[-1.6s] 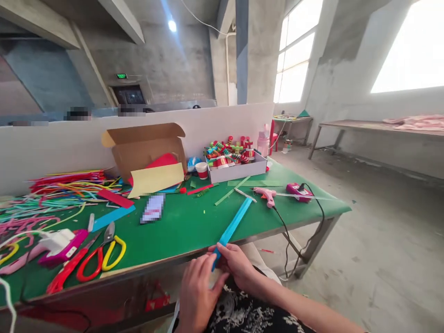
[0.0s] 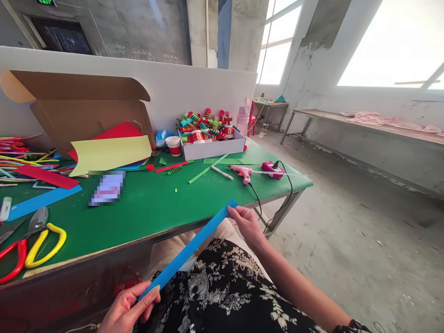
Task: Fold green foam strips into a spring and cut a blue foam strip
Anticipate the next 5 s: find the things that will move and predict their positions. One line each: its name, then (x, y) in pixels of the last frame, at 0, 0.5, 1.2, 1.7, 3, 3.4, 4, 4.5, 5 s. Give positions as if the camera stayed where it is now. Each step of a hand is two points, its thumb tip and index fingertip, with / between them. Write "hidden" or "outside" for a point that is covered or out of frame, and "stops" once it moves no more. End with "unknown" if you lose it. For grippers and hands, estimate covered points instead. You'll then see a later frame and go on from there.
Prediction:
long blue foam strip: (194, 245) (199, 237) (219, 219) (217, 229) (205, 232) (200, 230) stops
narrow green foam strip: (209, 168) (209, 168) (209, 168) (210, 167) (199, 221) (203, 220) stops
left hand: (160, 283)/(158, 304) (162, 277)/(166, 297) (189, 248)/(189, 265) (193, 179)/(192, 181) (209, 246)/(199, 252) (213, 250)/(202, 256) stops
right hand: (227, 206)/(223, 217) (232, 194)/(227, 205) (222, 200)/(212, 202) (216, 214)/(215, 220) (200, 224)/(197, 222) (204, 219)/(197, 222) (200, 224)/(195, 224) stops

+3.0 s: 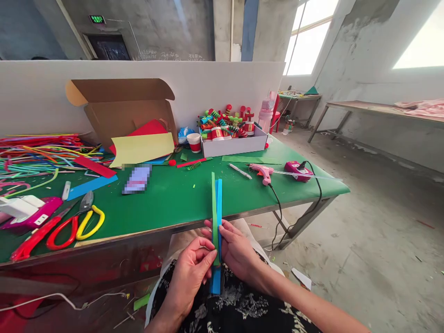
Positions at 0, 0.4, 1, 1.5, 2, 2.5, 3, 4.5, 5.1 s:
long blue foam strip: (219, 231) (215, 228) (214, 228) (215, 227) (215, 229) (202, 232) (193, 235) (192, 231) (193, 235)
narrow green foam strip: (214, 220) (218, 219) (219, 219) (218, 218) (219, 216) (201, 221) (188, 219) (179, 209) (182, 214)
left hand: (222, 247)/(213, 252) (226, 252)/(215, 256) (226, 254)/(216, 257) (226, 254)/(216, 258) (227, 254)/(217, 258) (204, 221)/(202, 227) (203, 215)/(197, 226) (187, 198)/(191, 207) (191, 198)/(185, 212)
right hand: (215, 224)/(212, 221) (219, 219)/(212, 220) (214, 224)/(210, 222) (216, 223)/(211, 222) (216, 223)/(209, 224) (203, 232)/(194, 238) (195, 239)/(188, 246) (201, 243)/(193, 256) (200, 237)/(192, 248)

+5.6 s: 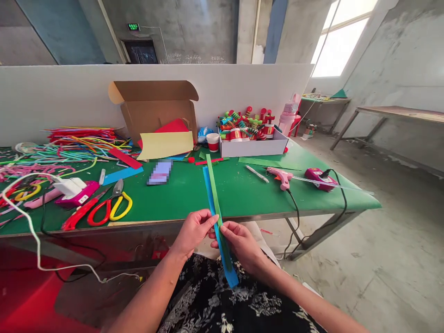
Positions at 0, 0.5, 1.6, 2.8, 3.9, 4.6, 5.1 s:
long blue foam strip: (217, 227) (217, 229) (219, 229) (220, 233) (228, 222) (227, 227) (228, 227)
narrow green foam strip: (219, 215) (219, 217) (223, 220) (214, 218) (219, 231) stops
left hand: (222, 215)/(213, 226) (225, 218)/(214, 226) (223, 220)/(216, 229) (219, 216)/(215, 226) (220, 231)/(212, 249) stops
right hand: (220, 224)/(218, 232) (221, 225)/(218, 234) (225, 226)/(226, 233) (221, 219)/(221, 232) (229, 219)/(225, 232) (225, 224)/(222, 231) (223, 226)/(222, 232)

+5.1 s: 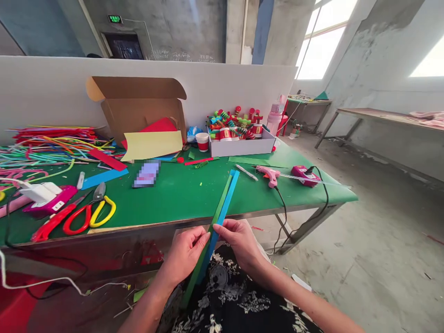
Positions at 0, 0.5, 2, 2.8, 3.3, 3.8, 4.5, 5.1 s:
long blue foam strip: (218, 226) (219, 226) (224, 227) (208, 242) (212, 242) (210, 224) (225, 221) (236, 201)
narrow green foam strip: (212, 231) (212, 233) (201, 175) stops
right hand: (213, 225)/(212, 231) (214, 226)/(213, 231) (224, 220)/(224, 228) (239, 213)/(240, 227) (212, 241)/(214, 245) (218, 223)/(220, 229) (224, 222)/(229, 227) (214, 221)/(213, 227)

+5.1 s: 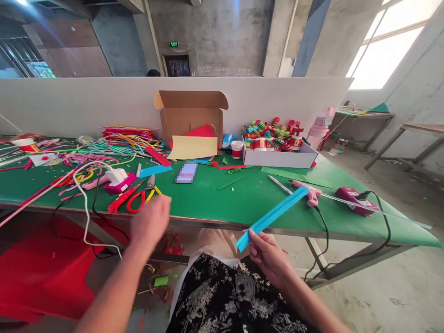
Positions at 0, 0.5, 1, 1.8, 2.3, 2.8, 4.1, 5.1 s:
long blue foam strip: (273, 216) (258, 217) (260, 217) (256, 217) stops
red and yellow handled scissors: (146, 191) (163, 234) (183, 284) (204, 292) (207, 291) stops
right hand: (248, 230)/(245, 236) (238, 243)/(240, 246) (238, 243)/(239, 248) (233, 251)/(236, 249) stops

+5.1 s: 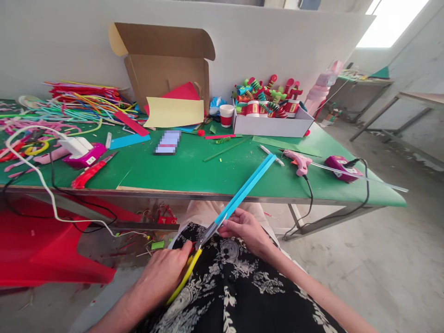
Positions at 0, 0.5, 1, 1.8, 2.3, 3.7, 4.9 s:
long blue foam strip: (245, 190) (244, 193) (243, 193) (244, 194) (244, 195) (244, 195) (241, 200)
right hand: (220, 220)/(223, 218) (223, 219)/(224, 225) (222, 221)/(223, 227) (222, 221)/(223, 227) (226, 217)/(227, 224) (224, 221)/(224, 226) (226, 218)/(224, 227)

